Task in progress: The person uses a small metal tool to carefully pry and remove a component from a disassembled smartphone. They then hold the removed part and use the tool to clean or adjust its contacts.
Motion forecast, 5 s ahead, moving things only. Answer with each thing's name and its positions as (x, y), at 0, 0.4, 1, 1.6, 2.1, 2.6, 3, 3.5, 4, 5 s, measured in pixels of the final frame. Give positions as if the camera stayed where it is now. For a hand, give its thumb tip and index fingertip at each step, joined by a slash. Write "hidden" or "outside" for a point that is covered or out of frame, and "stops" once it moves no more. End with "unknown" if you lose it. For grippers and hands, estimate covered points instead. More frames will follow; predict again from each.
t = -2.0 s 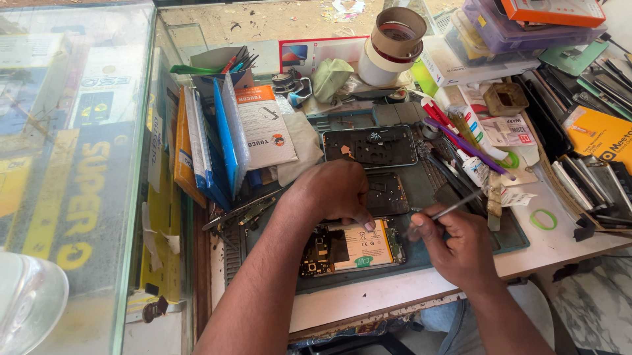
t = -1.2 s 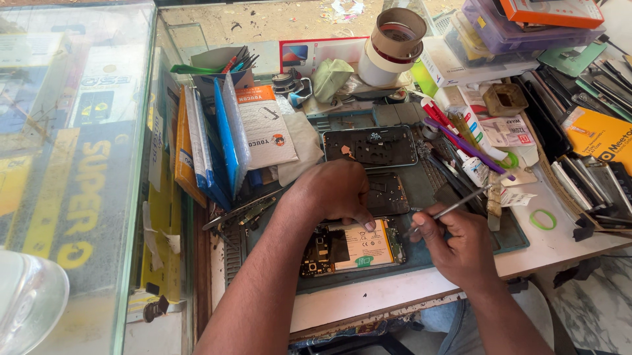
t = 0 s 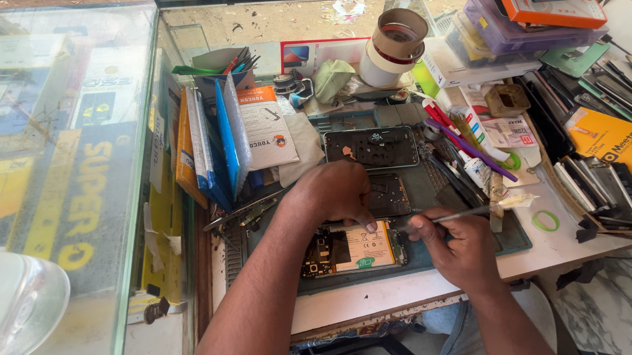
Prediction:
thin metal pry tool: (446, 218) (450, 214) (447, 217) (447, 216) (446, 216) (449, 214) (450, 215) (450, 213) (455, 217) (462, 212)

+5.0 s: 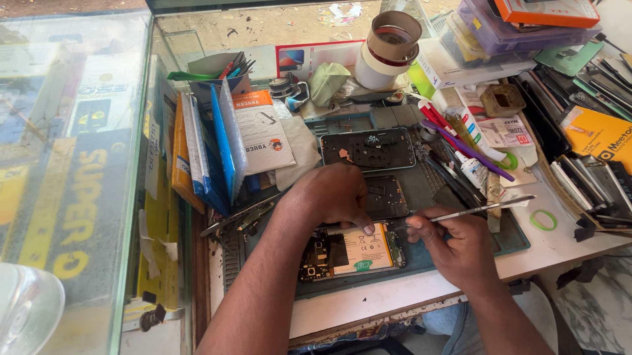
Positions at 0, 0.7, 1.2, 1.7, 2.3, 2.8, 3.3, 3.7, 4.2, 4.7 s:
thin metal pry tool: (459, 213) (411, 143) (402, 168) (396, 169) (392, 170) stops
left hand: (366, 236)/(349, 221) (359, 228)/(342, 205) (358, 232)/(337, 208) (359, 234)/(337, 210) stops
right hand: (415, 223)/(412, 222) (395, 178)/(392, 187) (392, 205)/(392, 213) (387, 207)/(390, 212) stops

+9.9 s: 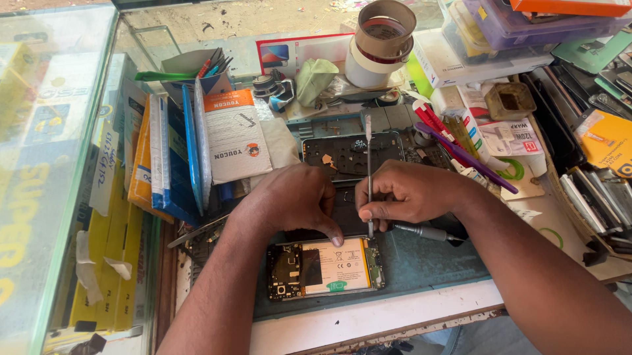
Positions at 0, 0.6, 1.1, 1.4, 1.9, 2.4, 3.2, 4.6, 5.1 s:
thin metal pry tool: (369, 176) (370, 176) (367, 179) (367, 179) (370, 177) (370, 178) (367, 179) (407, 120) (406, 122)
left hand: (336, 250)/(315, 222) (336, 250)/(317, 220) (337, 250)/(318, 221) (337, 251)/(318, 220) (336, 249)/(317, 220) (336, 250)/(317, 221) (337, 251)/(318, 220) (292, 202)/(313, 188) (297, 215)/(304, 200)
right hand: (361, 219)/(370, 222) (361, 218)/(372, 221) (360, 221)/(370, 223) (360, 221)/(371, 223) (361, 219)/(371, 221) (361, 218)/(371, 221) (359, 221)/(370, 223) (373, 147)/(374, 156) (373, 150)/(374, 160)

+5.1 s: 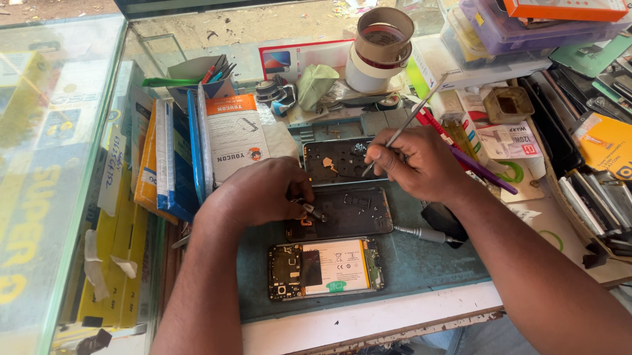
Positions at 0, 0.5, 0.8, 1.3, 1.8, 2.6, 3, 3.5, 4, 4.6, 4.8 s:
thin metal pry tool: (405, 124) (402, 162) (411, 161) (415, 156) (419, 130) (423, 147) stops
small black phone component with metal plate: (313, 211) (328, 191) (348, 172) (358, 147) (351, 151) (350, 150) stops
left hand: (297, 216)/(305, 201) (311, 199)/(318, 179) (330, 175)/(333, 155) (356, 169)/(358, 160) (347, 156)/(349, 153) stops
right hand: (372, 152)/(373, 161) (364, 163)/(356, 161) (363, 166)/(361, 157) (367, 150)/(373, 138) (389, 130)/(378, 112) (374, 148)/(373, 139) stops

